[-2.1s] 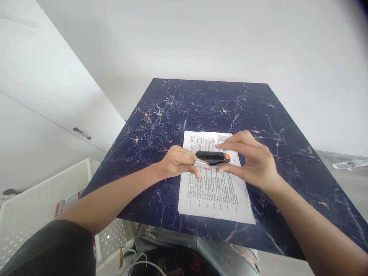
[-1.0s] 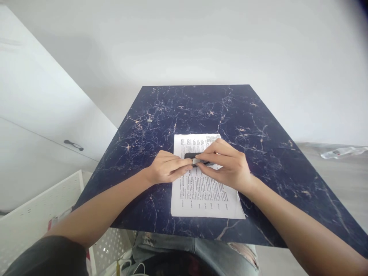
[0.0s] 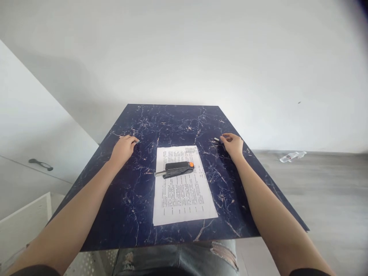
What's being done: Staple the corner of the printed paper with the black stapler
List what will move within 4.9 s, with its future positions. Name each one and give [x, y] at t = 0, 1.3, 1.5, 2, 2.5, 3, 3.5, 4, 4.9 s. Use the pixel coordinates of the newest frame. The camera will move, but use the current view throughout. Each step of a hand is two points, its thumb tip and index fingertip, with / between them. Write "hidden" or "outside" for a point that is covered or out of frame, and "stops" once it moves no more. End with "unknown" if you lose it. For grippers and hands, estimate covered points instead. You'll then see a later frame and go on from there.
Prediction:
left hand: [134, 143]/[138, 143] [161, 154]/[160, 151] [164, 159]/[162, 156] [168, 167]/[167, 165] [168, 166]/[166, 164] [168, 166]/[167, 163] [167, 166]/[167, 163] [167, 162]/[166, 161] [168, 166]/[168, 163]
right hand: [219, 137]/[221, 136] [180, 176]/[175, 160] [180, 171]/[176, 167] [183, 167]/[179, 162] stops

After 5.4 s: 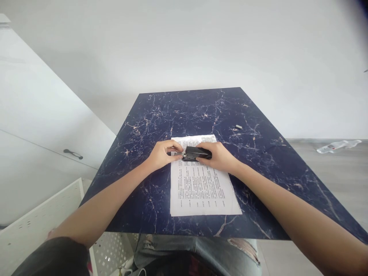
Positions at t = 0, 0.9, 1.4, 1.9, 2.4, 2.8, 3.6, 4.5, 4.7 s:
black stapler with orange button: [197, 154] [198, 154] [193, 157] [213, 160] [244, 157] stops
printed paper sheets: [200, 173] [200, 173] [200, 173] [214, 176] [248, 175] stops
left hand: [184, 157]/[183, 152] [177, 157]/[183, 152] [184, 158]/[190, 155] [178, 147]/[177, 147] [179, 151]/[178, 151] [179, 151]/[178, 152] [179, 152]/[178, 152] [179, 151]/[179, 152] [168, 140]/[169, 140]
right hand: [199, 158]/[197, 155] [198, 159]/[195, 155] [194, 162]/[192, 157] [226, 166]/[217, 159] [268, 163]/[250, 153] [270, 118]/[271, 128] [257, 125]/[263, 119] [258, 125]/[265, 115] [257, 137]/[246, 127]

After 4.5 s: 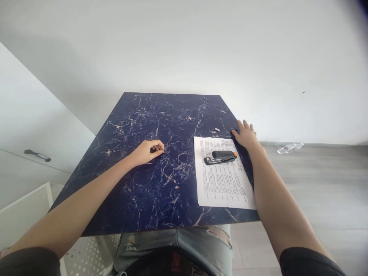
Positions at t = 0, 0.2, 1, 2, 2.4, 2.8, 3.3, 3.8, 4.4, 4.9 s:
black stapler with orange button: [221, 157] [221, 157] [158, 163] [141, 161] [141, 161] [141, 161] [141, 161] [141, 161] [139, 161] [173, 160]
printed paper sheets: [221, 171] [221, 171] [162, 179] [139, 178] [139, 178] [139, 178] [139, 178] [139, 178] [139, 178] [173, 176]
silver strip of staples: [217, 130] [217, 130] [217, 130] [214, 130] [160, 124] [130, 131] [132, 133] stops
left hand: [164, 151]/[164, 151] [153, 140]/[155, 140] [109, 132]/[98, 136] [110, 131]/[99, 136] [109, 132]/[98, 136] [109, 132]/[98, 136] [109, 132]/[99, 135] [110, 131]/[99, 135] [110, 132]/[99, 135] [109, 130]/[93, 130]
right hand: [231, 129]/[237, 121] [230, 138]/[222, 130] [156, 171]/[143, 164] [217, 132]/[214, 129] [162, 127]/[159, 124] [132, 133]/[129, 131] [188, 133]/[193, 137] [192, 134]/[197, 137] [131, 171]/[133, 155] [170, 166]/[171, 160]

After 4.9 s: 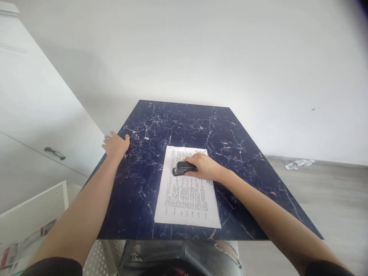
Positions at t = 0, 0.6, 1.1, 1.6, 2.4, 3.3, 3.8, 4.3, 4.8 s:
black stapler with orange button: [186, 168] [232, 147] [224, 156] [221, 156] [216, 157] stops
printed paper sheets: [187, 184] [192, 183] [190, 181] [192, 188] [192, 190] stops
left hand: [128, 134]/[113, 133] [183, 158]/[185, 147] [181, 151]/[186, 150] [183, 154]/[187, 152] [185, 158]/[188, 155] [186, 159]/[189, 156] [186, 159]/[189, 157] [193, 171]/[203, 163] [197, 174]/[206, 165]
right hand: [185, 174]/[186, 168] [230, 152]/[236, 150] [226, 158]/[222, 154] [216, 158]/[216, 155] [209, 158]/[205, 155] [207, 158]/[201, 154] stops

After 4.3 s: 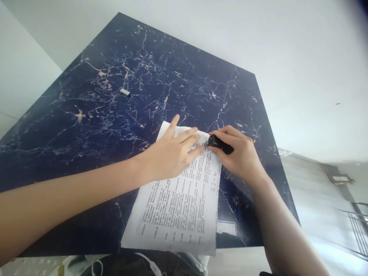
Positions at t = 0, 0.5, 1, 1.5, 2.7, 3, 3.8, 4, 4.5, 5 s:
black stapler with orange button: [220, 144] [220, 144] [221, 144] [219, 144] [219, 140] [220, 140] [234, 140] [236, 140] [234, 142] [234, 143]
left hand: [191, 160]/[207, 151] [195, 164]/[210, 153] [195, 164]/[212, 151] [195, 164]/[212, 152] [194, 164]/[205, 160] [194, 164]/[203, 158] [194, 163]/[209, 149] [194, 163]/[208, 148] [191, 159]/[204, 141] [191, 159]/[202, 143]
right hand: [214, 145]/[208, 138] [214, 144]/[207, 138] [214, 144]/[207, 137] [212, 143]/[206, 137] [202, 144]/[200, 134] [202, 143]/[201, 137] [228, 139]/[226, 140] [232, 138]/[229, 140] [234, 138]/[231, 141] [232, 141]/[230, 143]

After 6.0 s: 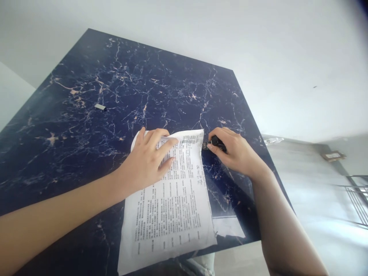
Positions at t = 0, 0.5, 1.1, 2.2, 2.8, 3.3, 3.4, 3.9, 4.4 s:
black stapler with orange button: [217, 143] [213, 142] [208, 145] [206, 145] [205, 145] [212, 139] [214, 138] [212, 142] [212, 142]
right hand: [211, 145]/[211, 143] [207, 137]/[206, 140] [202, 137]/[195, 140] [200, 138]/[194, 142] [200, 140]/[190, 134] [213, 129]/[214, 142] [217, 129]/[215, 138] [212, 145]/[198, 150] [212, 145]/[198, 152]

